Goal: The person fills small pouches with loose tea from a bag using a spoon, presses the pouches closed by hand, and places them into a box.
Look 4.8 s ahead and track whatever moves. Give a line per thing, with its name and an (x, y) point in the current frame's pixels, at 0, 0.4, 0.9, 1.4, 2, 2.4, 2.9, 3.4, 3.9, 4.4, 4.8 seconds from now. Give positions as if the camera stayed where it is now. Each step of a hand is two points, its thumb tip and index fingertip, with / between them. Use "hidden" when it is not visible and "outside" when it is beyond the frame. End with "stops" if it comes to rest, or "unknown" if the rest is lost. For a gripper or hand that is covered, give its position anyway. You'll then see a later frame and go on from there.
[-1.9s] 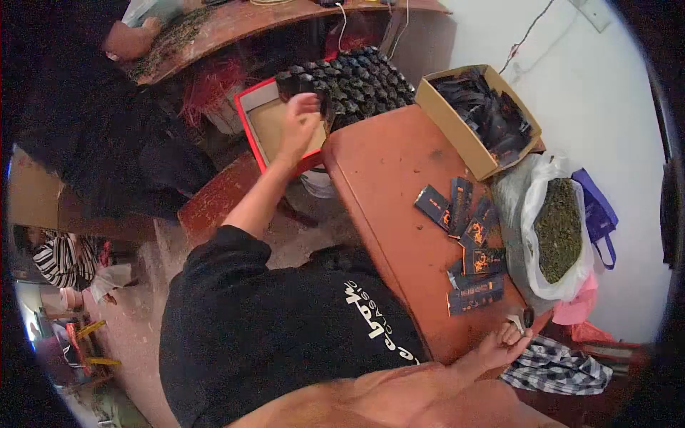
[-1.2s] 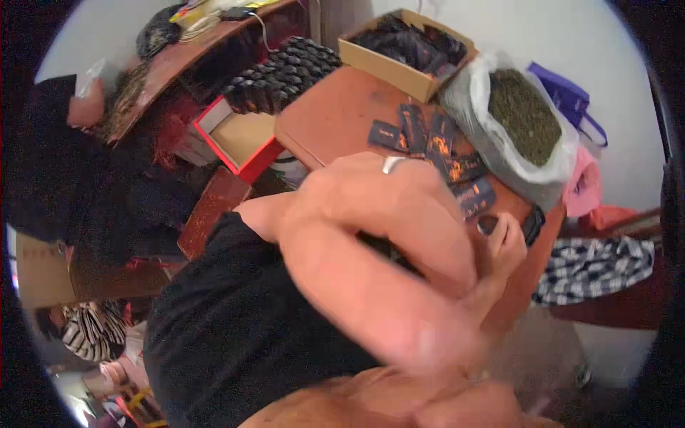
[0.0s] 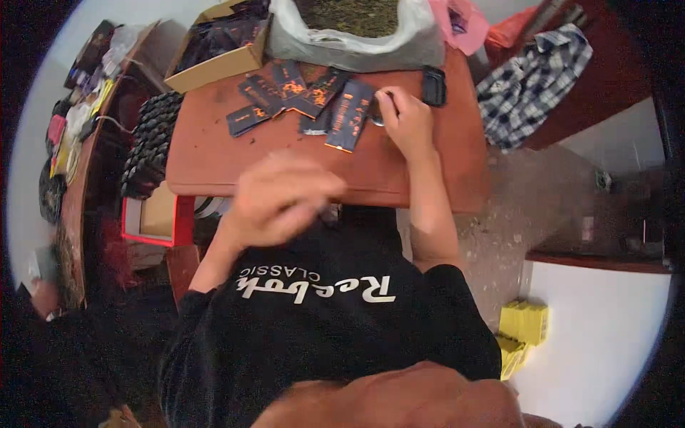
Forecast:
metal spoon: (379, 111) (376, 113) (376, 111) (373, 110) (378, 105) (377, 105) (371, 106) (365, 103) (386, 69) (329, 55) (335, 69)
black pouch with orange print: (350, 116) (350, 116) (350, 116) (350, 116) (350, 116) (350, 116) (354, 105) (345, 100) (314, 89) (309, 83) (320, 86)
black pouch with orange print: hidden hidden hidden hidden hidden hidden hidden (352, 99) (333, 93) (326, 98) (326, 98)
left hand: (318, 200)/(332, 185) (234, 146)/(233, 137) (246, 146)/(247, 141) (248, 150)/(250, 145) (250, 153)/(252, 147) (324, 142)/(318, 106) (362, 136)/(338, 89) (350, 131)/(326, 84) (318, 104)/(303, 60) (305, 96)/(290, 56) (308, 98)/(297, 59)
right hand: (381, 95)/(384, 94) (382, 93)/(382, 90) (382, 93)/(383, 92) (382, 93)/(380, 94) (390, 89)/(388, 91) (394, 88)/(389, 91) (384, 96)/(378, 96) (375, 104)/(374, 100) (417, 83)/(405, 71) (362, 65)/(350, 54) (363, 56)/(347, 59)

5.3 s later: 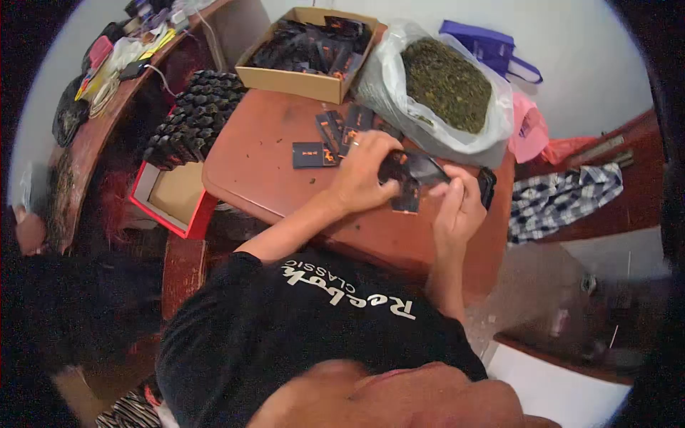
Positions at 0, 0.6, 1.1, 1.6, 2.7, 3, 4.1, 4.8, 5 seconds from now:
metal spoon: (430, 171) (429, 180) (424, 175) (432, 179) (439, 115) (443, 100) (462, 86) (441, 107) (450, 96)
black pouch with orange print: (398, 168) (401, 170) (394, 169) (396, 171) (402, 110) (407, 102) (406, 101) (410, 103) (411, 102)
left hand: (391, 178)/(396, 148) (396, 184)/(402, 154) (391, 182)/(398, 150) (397, 187)/(403, 157) (399, 127)/(394, 101) (402, 118)/(395, 90) (403, 120)/(392, 98) (406, 121)/(396, 98) (408, 121)/(397, 97)
right hand: (459, 179)/(449, 168) (456, 178)/(442, 171) (453, 185)/(442, 176) (459, 188)/(450, 177) (458, 102)/(449, 104) (467, 96)/(457, 94) (487, 71)/(476, 70) (462, 98)/(451, 97) (475, 92)/(463, 90)

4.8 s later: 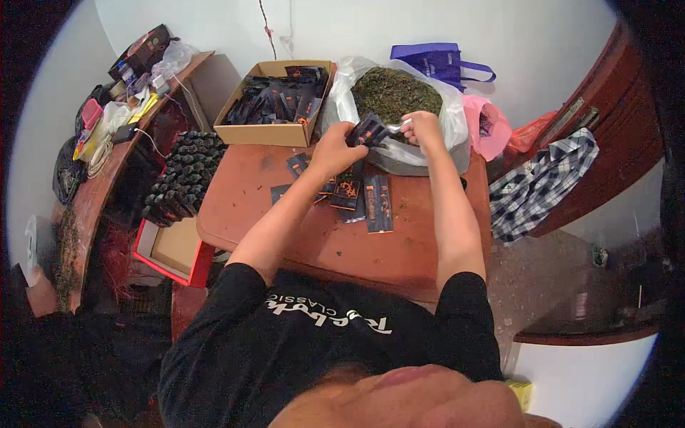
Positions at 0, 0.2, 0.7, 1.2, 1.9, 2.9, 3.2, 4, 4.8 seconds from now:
metal spoon: (396, 128) (402, 117) (393, 117) (404, 120) (389, 124) (383, 116) (398, 109) (392, 124) (414, 111)
right hand: (413, 115)/(404, 117) (423, 106)/(413, 108) (410, 96)/(402, 101) (419, 99)/(416, 102) (406, 112)/(398, 115) (388, 106)/(386, 107) (418, 93)/(411, 95) (408, 113)/(398, 115) (430, 102)/(421, 103)

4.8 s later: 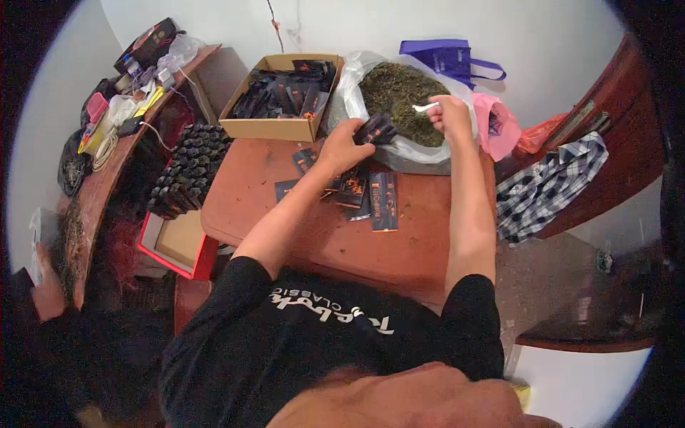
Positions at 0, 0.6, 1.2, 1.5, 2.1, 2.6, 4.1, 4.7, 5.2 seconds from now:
metal spoon: (422, 108) (418, 119) (394, 121) (384, 109) (445, 141) (436, 165) (425, 170) stops
black pouch with orange print: (375, 131) (371, 133) (372, 134) (368, 128) (288, 104) (244, 104) (185, 204) (186, 205) hidden
left hand: (371, 147)/(362, 126) (368, 149)/(360, 131) (369, 150)/(359, 129) (364, 149)/(357, 128) (292, 123)/(276, 102) (246, 117)/(231, 102) (193, 205)/(179, 202) (194, 211)/(177, 208) (232, 194)/(223, 177)
right hand: (438, 99)/(429, 100) (438, 107)/(428, 109) (408, 100)/(401, 105) (387, 101)/(384, 99) (475, 149)/(469, 139) (465, 172)/(460, 163) (451, 168)/(448, 163) stops

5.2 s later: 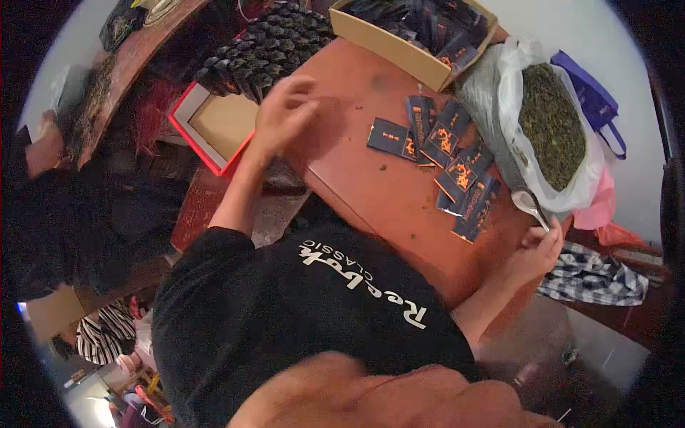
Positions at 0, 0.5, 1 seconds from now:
metal spoon: (529, 207) (526, 218) (513, 223)
left hand: (315, 107)/(311, 81) (433, 184)/(451, 155) (474, 204)/(485, 162)
right hand: (555, 230)/(554, 217) (541, 233)/(541, 222) (528, 222)/(525, 214)

